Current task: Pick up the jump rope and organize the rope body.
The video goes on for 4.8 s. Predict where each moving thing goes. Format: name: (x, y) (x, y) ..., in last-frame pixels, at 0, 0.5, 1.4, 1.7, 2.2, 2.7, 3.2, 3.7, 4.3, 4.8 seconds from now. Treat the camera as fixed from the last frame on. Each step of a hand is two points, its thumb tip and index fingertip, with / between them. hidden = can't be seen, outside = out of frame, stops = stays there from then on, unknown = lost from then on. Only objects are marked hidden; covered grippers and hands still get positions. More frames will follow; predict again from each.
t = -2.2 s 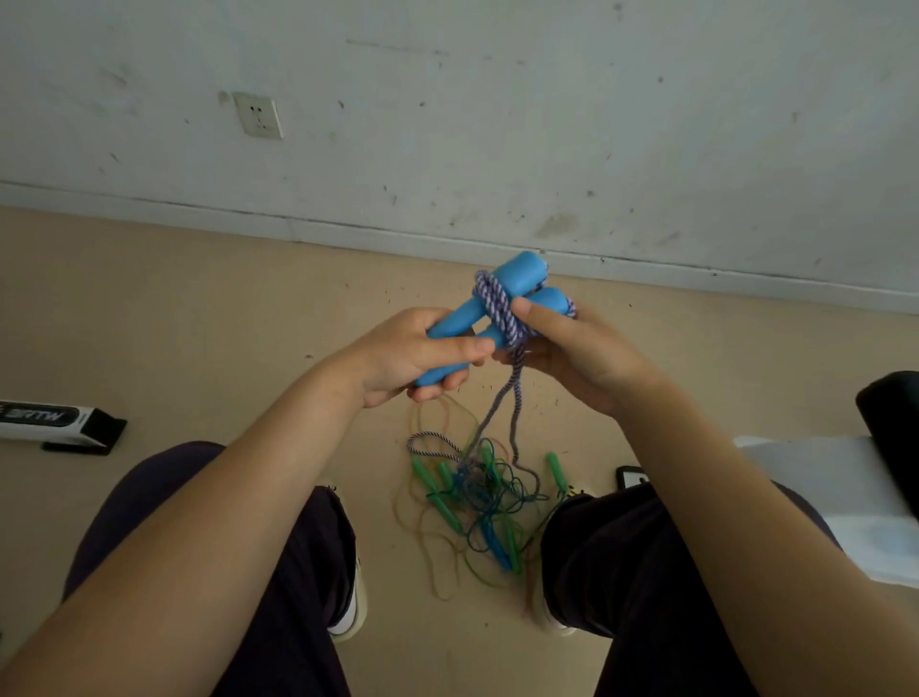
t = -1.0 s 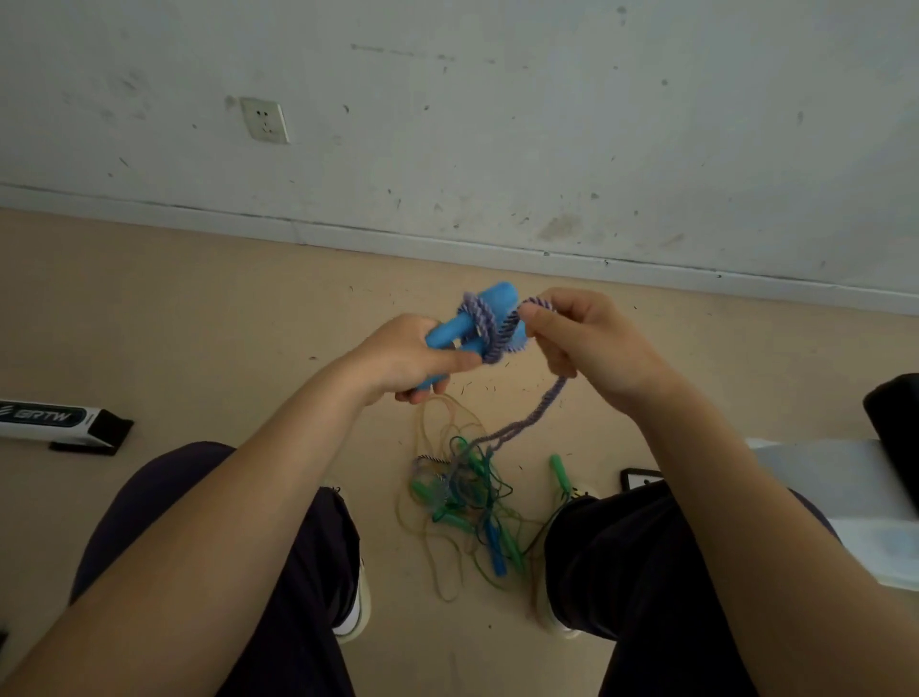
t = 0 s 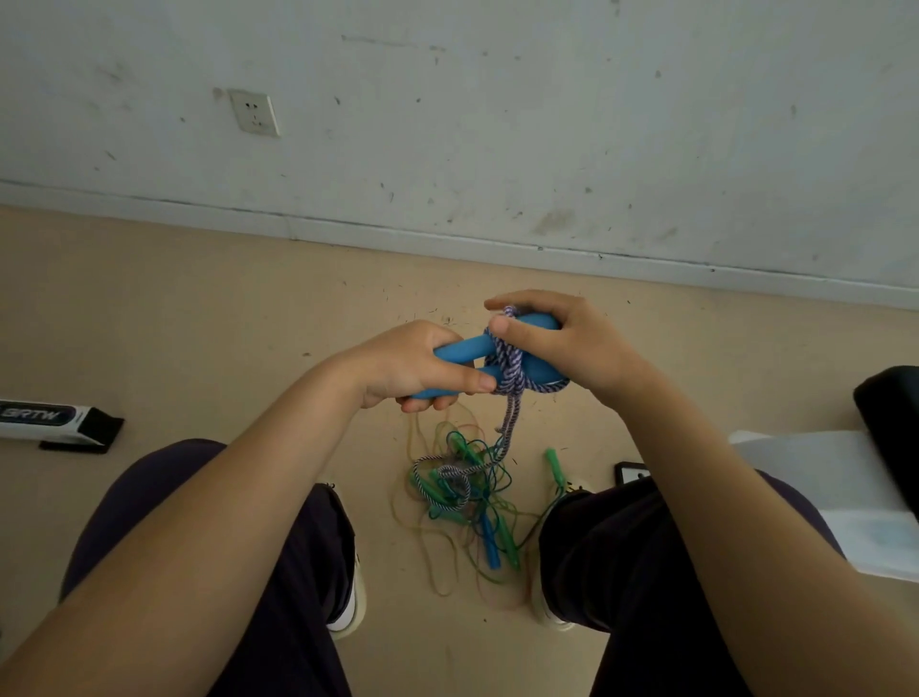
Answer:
purple-striped jump rope with blue handles: (507, 358) (486, 293) (441, 261) (444, 270) (484, 359) (507, 389) (489, 312) (440, 273) (498, 358) (505, 386)
left hand: (494, 382)/(468, 380) (488, 324)/(474, 345) (451, 280)/(444, 309) (451, 295)/(438, 320) (475, 380)/(452, 386) (518, 407)/(467, 413) (487, 310)/(471, 346) (450, 288)/(439, 314) (491, 374)/(472, 389) (520, 394)/(469, 410)
right hand: (493, 318)/(487, 304) (502, 300)/(484, 297) (494, 311)/(487, 342) (489, 327)/(487, 355) (509, 323)/(516, 341) (481, 343)/(499, 324) (508, 301)/(489, 312) (493, 319)/(486, 349) (509, 310)/(518, 332) (479, 344)/(505, 350)

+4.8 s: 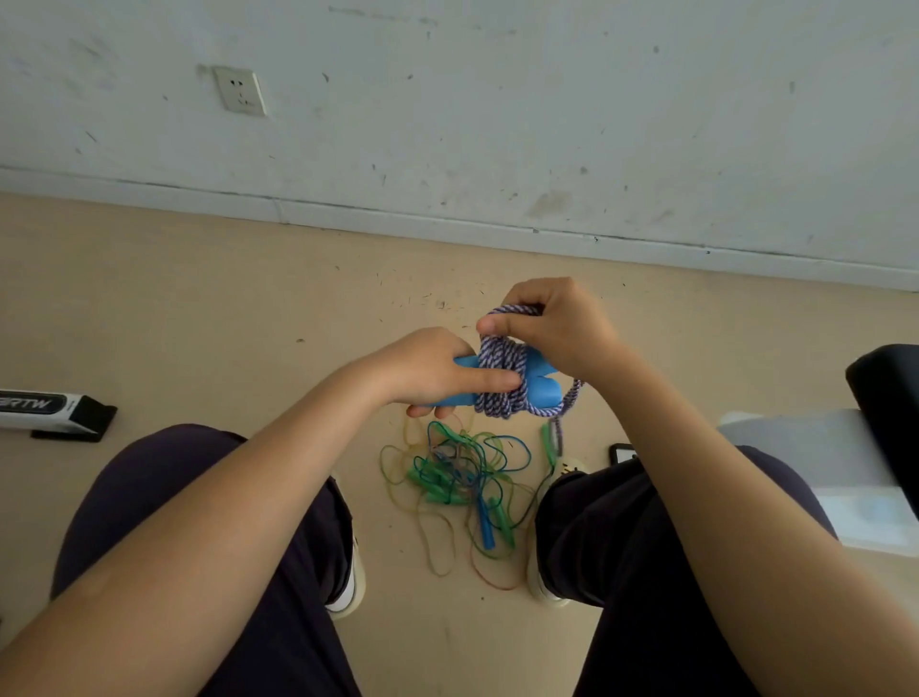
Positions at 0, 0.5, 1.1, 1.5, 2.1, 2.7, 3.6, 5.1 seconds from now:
purple-striped jump rope with blue handles: (501, 368) (488, 347) (447, 257) (441, 262) (495, 344) (509, 360) (492, 308) (466, 290)
left hand: (516, 375)/(464, 392) (502, 351)/(469, 371) (459, 294)/(447, 300) (446, 292)/(435, 309) (484, 377)/(472, 373) (524, 380)/(462, 382) (470, 292)/(466, 336) (494, 343)/(468, 311)
right hand: (474, 325)/(500, 331) (489, 302)/(492, 315) (484, 306)/(472, 328) (489, 303)/(494, 333) (506, 301)/(540, 321) (485, 307)/(532, 325) (508, 279)/(498, 289) (498, 286)/(534, 326)

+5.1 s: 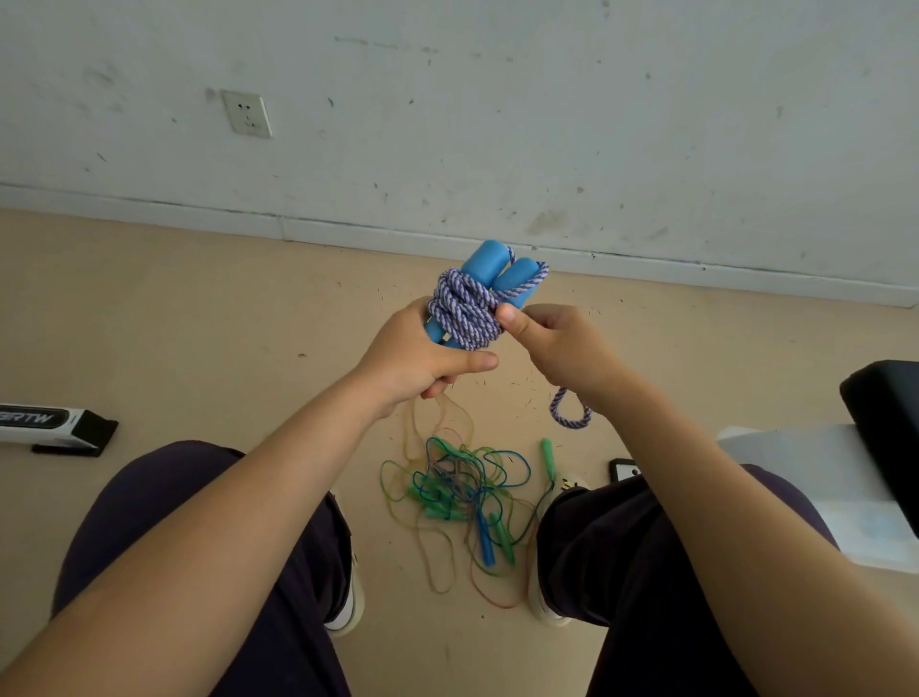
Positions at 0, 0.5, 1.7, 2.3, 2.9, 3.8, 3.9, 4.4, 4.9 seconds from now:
purple-striped jump rope with blue handles: (467, 308) (473, 312) (420, 285) (469, 363) (466, 383) (467, 387) (462, 380) (473, 372) (460, 360)
left hand: (494, 359)/(469, 328) (510, 358)/(482, 334) (445, 301)/(417, 298) (482, 393)/(456, 384) (512, 391)/(489, 362) (483, 343)/(478, 349) (474, 326)/(479, 347) (498, 407)/(503, 335) (490, 326)/(485, 329)
right hand: (498, 305)/(533, 343) (488, 299)/(502, 328) (500, 316)/(510, 348) (503, 329)/(518, 344) (463, 346)/(481, 363) (497, 332)/(490, 344) (493, 332)/(480, 339) (495, 335)/(482, 350) (500, 323)/(495, 327)

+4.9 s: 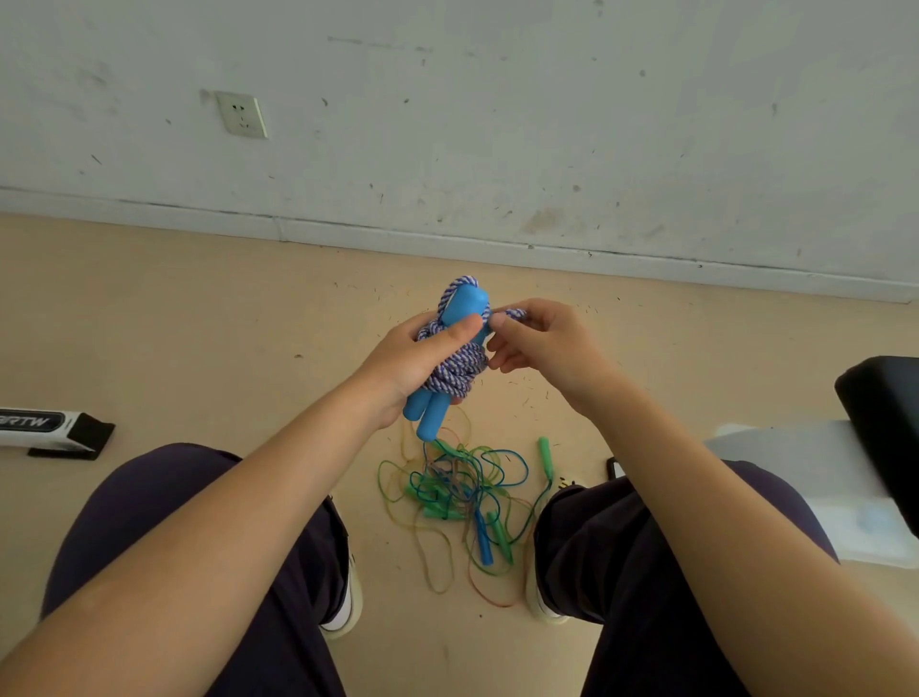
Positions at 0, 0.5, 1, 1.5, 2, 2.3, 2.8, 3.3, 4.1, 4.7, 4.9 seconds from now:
left hand: (482, 325)/(478, 328) (461, 316)/(460, 327) (453, 314)/(444, 319) (461, 320)/(452, 324) (466, 312)/(467, 333) (464, 314)/(462, 329) (492, 378)/(474, 335) (481, 350)/(461, 323) (473, 327)/(450, 314) (475, 319)/(456, 305) (472, 336)/(458, 310)
right hand: (493, 322)/(488, 326) (486, 315)/(492, 322) (493, 337)/(486, 338) (498, 317)/(477, 315) (493, 320)/(508, 306) (489, 330)/(487, 323) (489, 348)/(496, 334) (488, 324)/(493, 327) (486, 331)/(486, 324) (486, 325)/(488, 310) (483, 339)/(477, 323)

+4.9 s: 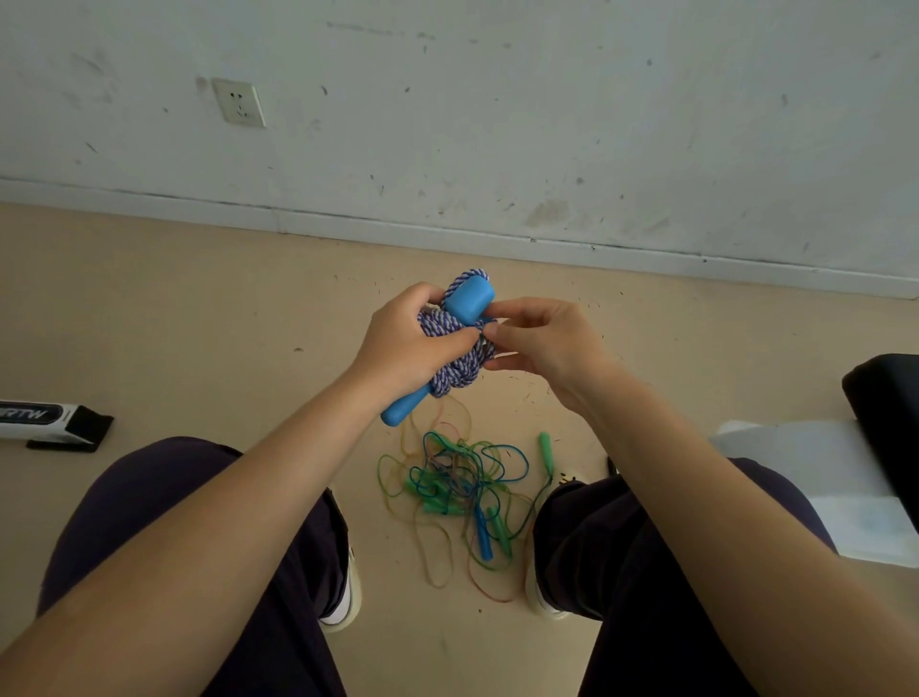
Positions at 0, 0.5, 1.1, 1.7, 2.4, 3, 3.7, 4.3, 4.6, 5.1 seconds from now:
purple-striped jump rope with blue handles: (457, 351) (451, 364) (451, 343) (448, 355) (447, 359) (439, 365) (484, 331) (472, 334) (476, 326) (468, 325)
left hand: (474, 331)/(459, 304) (484, 348)/(463, 314) (468, 310)/(453, 296) (475, 330)/(467, 309) (476, 339)/(460, 315) (479, 346)/(466, 315) (498, 351)/(487, 360) (495, 381)/(420, 361) (492, 350)/(422, 347) (438, 282)/(406, 336)
right hand: (485, 334)/(479, 318) (488, 350)/(482, 345) (480, 318)/(490, 308) (483, 330)/(487, 311) (483, 343)/(475, 313) (485, 326)/(490, 325) (524, 282)/(538, 295) (513, 284)/(510, 293) (519, 281)/(546, 307) (511, 302)/(527, 310)

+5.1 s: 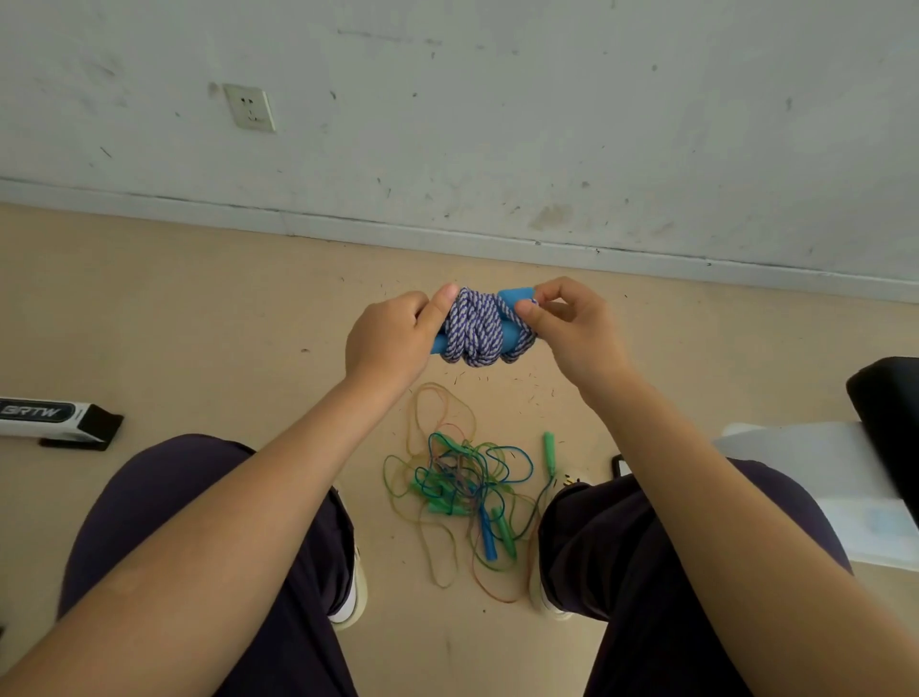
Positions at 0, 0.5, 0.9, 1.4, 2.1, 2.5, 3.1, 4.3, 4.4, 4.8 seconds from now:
purple-striped jump rope with blue handles: (475, 326) (482, 334) (484, 313) (479, 358) (462, 350) (474, 317) (483, 340) (485, 345) (481, 346) (463, 352)
left hand: (446, 285)/(415, 337) (453, 292)/(420, 341) (457, 272)/(443, 318) (500, 338)/(495, 329) (479, 329)/(474, 314) (497, 320)/(485, 305) (506, 309)/(500, 279) (506, 356)/(487, 356) (503, 352)/(477, 357) (464, 338)/(448, 357)
right hand: (517, 304)/(533, 312) (530, 294)/(534, 306) (508, 262)/(510, 288) (482, 315)/(507, 325) (489, 309)/(488, 313) (494, 322)/(514, 323) (539, 273)/(551, 282) (540, 287)/(558, 293) (540, 293)/(558, 299) (504, 328)/(517, 332)

